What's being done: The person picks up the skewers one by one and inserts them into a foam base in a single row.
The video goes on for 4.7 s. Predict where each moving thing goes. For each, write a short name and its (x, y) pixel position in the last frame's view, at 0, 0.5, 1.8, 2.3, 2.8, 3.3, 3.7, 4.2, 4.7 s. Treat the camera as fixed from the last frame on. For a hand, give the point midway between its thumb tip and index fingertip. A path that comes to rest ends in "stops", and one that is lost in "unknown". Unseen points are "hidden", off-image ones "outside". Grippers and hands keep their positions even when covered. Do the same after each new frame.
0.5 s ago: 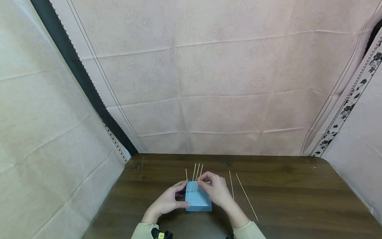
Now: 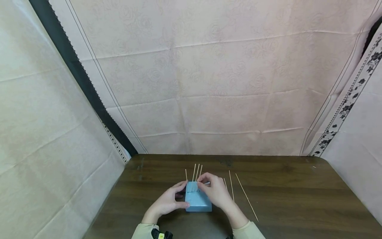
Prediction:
right hand: (196, 183) (196, 182) (199, 182) (201, 181) (214, 179) (228, 185) (237, 187) (241, 189) (240, 191)

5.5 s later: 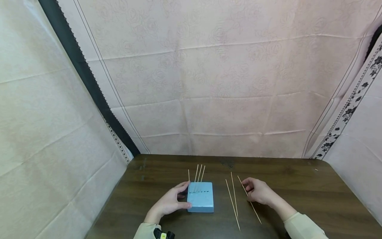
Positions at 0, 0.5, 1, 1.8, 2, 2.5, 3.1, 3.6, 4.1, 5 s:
thin wooden skewer: (249, 199) (250, 199) (250, 199) (252, 197) (252, 196) (254, 194) (249, 189) (246, 185) (241, 183) (227, 173)
right hand: (244, 192) (246, 191) (246, 190) (247, 189) (247, 188) (249, 183) (245, 179) (243, 175) (240, 175) (226, 170)

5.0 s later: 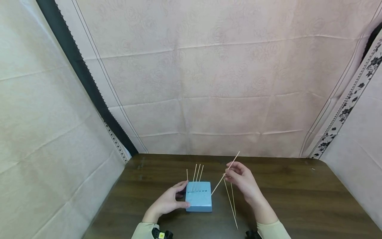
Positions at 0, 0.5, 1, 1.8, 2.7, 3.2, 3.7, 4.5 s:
thin wooden skewer: (226, 173) (217, 171) (214, 172) (212, 172) (210, 172) (210, 173) (210, 174) (207, 174)
right hand: (225, 169) (217, 167) (213, 168) (212, 169) (209, 170) (209, 170) (208, 171) (205, 173)

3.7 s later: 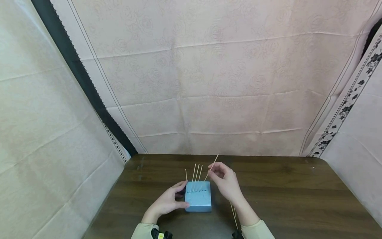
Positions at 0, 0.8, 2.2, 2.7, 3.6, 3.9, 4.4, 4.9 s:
thin wooden skewer: (209, 173) (206, 174) (203, 177) stops
right hand: (207, 171) (204, 173) (200, 178) (200, 179) (200, 181) (201, 181) (203, 180) (214, 180)

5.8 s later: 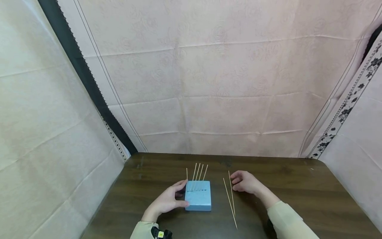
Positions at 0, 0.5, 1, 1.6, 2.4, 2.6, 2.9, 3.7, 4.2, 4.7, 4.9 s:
thin wooden skewer: (232, 195) (232, 193) (235, 193) (237, 195) (236, 197) (236, 197) (236, 195) (235, 183) (228, 166) (225, 161) (227, 160)
right hand: (231, 184) (229, 184) (229, 185) (231, 187) (231, 187) (231, 187) (232, 186) (234, 177) (230, 165) (226, 159) (228, 159)

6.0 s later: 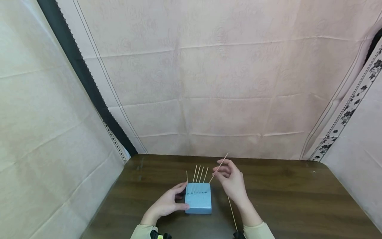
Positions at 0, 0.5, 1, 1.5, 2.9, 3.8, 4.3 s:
thin wooden skewer: (215, 173) (214, 173) (212, 174) (211, 175) (207, 179) stops
right hand: (214, 168) (212, 169) (210, 171) (208, 173) (205, 181) stops

